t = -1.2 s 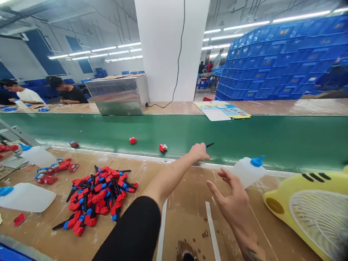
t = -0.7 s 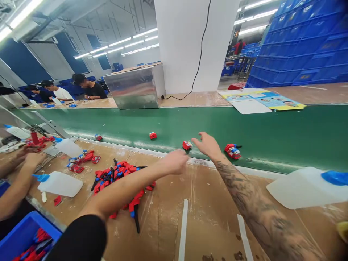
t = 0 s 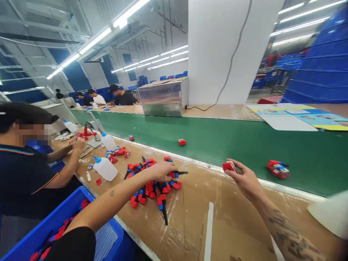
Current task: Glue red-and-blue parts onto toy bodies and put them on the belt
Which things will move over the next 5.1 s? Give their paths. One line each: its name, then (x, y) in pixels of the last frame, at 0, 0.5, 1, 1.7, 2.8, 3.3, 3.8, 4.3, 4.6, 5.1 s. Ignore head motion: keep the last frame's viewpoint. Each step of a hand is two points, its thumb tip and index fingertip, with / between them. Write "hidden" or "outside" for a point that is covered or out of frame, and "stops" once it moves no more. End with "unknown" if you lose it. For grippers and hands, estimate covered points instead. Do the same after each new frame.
red toy body with windows: (229, 167) outside outside outside (255, 185) (263, 178) (271, 173) (277, 168) stops
red-and-blue part with black barrel: (174, 175) (229, 257) outside (226, 236) (248, 176) (259, 172) (270, 168) (280, 164) stops
red toy body with windows: (182, 142) (182, 142) (182, 142) (182, 142) (182, 142) (182, 142) (216, 148) (245, 181) (296, 237) outside
red-and-blue part with black barrel: (169, 159) (169, 159) (169, 159) (169, 159) (169, 159) (169, 159) (169, 159) (168, 160) (184, 163) outside
left hand: (171, 180)/(178, 176) outside outside (254, 260)/(247, 230) (277, 188)/(263, 175) (273, 161)/(269, 157) unknown
right hand: (224, 168)/(228, 160) outside outside outside (294, 223)/(306, 210) (276, 170)/(277, 166) (217, 149)/(211, 148) (247, 184)/(243, 165) (286, 234)/(287, 220) outside

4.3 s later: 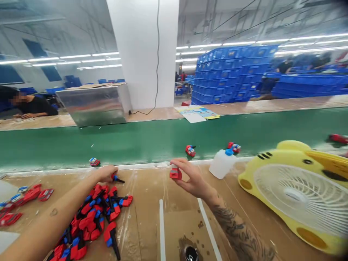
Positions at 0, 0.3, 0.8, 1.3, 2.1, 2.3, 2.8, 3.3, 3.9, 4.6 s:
red toy body with windows: (175, 173) (205, 197) (228, 229) (220, 234) (196, 221) (183, 196) hidden hidden (194, 148) (194, 148)
red-and-blue part with black barrel: (115, 177) (133, 173) outside (178, 259) (181, 208) (175, 183) hidden hidden (194, 145) (194, 145)
red toy body with windows: (95, 162) (95, 162) (95, 162) (95, 162) (95, 162) (95, 162) (95, 162) (95, 162) (155, 176) (233, 234)
left hand: (124, 174)/(117, 174) (140, 178)/(139, 180) outside outside (203, 227)/(197, 206) (203, 202)/(191, 183) (190, 149)/(187, 147) (145, 180)/(145, 178) (139, 208)/(148, 203) (145, 234)/(153, 225)
right hand: (176, 175)/(171, 161) (201, 200)/(201, 189) (240, 237)/(233, 223) (237, 245)/(229, 224) (205, 236)/(206, 212) (198, 205)/(201, 187) (198, 182)/(200, 171) (125, 156)/(126, 150) (158, 181)/(156, 171) (223, 231)/(214, 210)

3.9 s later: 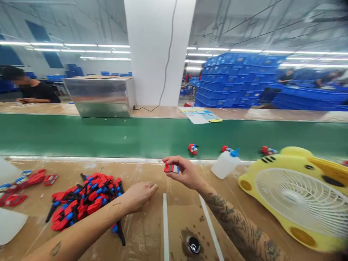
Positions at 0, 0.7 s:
red toy body with windows: (172, 168) (226, 222)
left hand: (144, 200)/(153, 196) (150, 224)/(158, 216)
right hand: (168, 175)/(167, 165) (227, 224)/(218, 206)

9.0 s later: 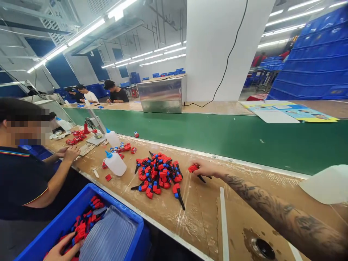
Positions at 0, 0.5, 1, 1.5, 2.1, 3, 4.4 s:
bunch of red-and-blue parts: (75, 239) (174, 197) (164, 205) hidden hidden hidden hidden
bunch of red-and-blue parts: hidden hidden outside outside outside outside (128, 205)
left hand: (83, 230)/(83, 224) (175, 204)/(174, 192) (176, 215)/(162, 190) outside outside outside outside/(84, 260)
right hand: (195, 173)/(191, 170) (171, 154)/(172, 152) (169, 157)/(169, 157) outside outside outside (111, 203)/(102, 199)

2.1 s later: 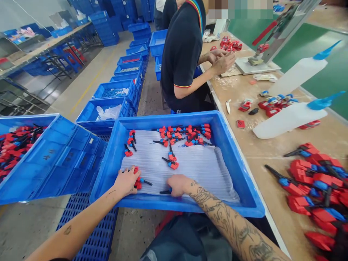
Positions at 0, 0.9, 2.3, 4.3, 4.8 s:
bunch of red-and-blue parts: (136, 181) (137, 187) (218, 187) hidden hidden
bunch of red-and-blue parts: (169, 191) (171, 159) (311, 204) hidden hidden
left hand: (135, 189)/(140, 174) (130, 195)/(141, 184) (206, 177)/(200, 165) unknown
right hand: (171, 195)/(168, 190) (171, 168)/(168, 157) (291, 173)/(276, 153) unknown

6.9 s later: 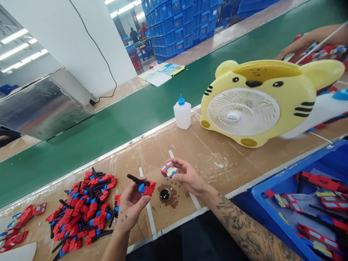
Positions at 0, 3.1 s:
left hand: (148, 194)/(145, 179) outside
right hand: (172, 178)/(169, 162) outside

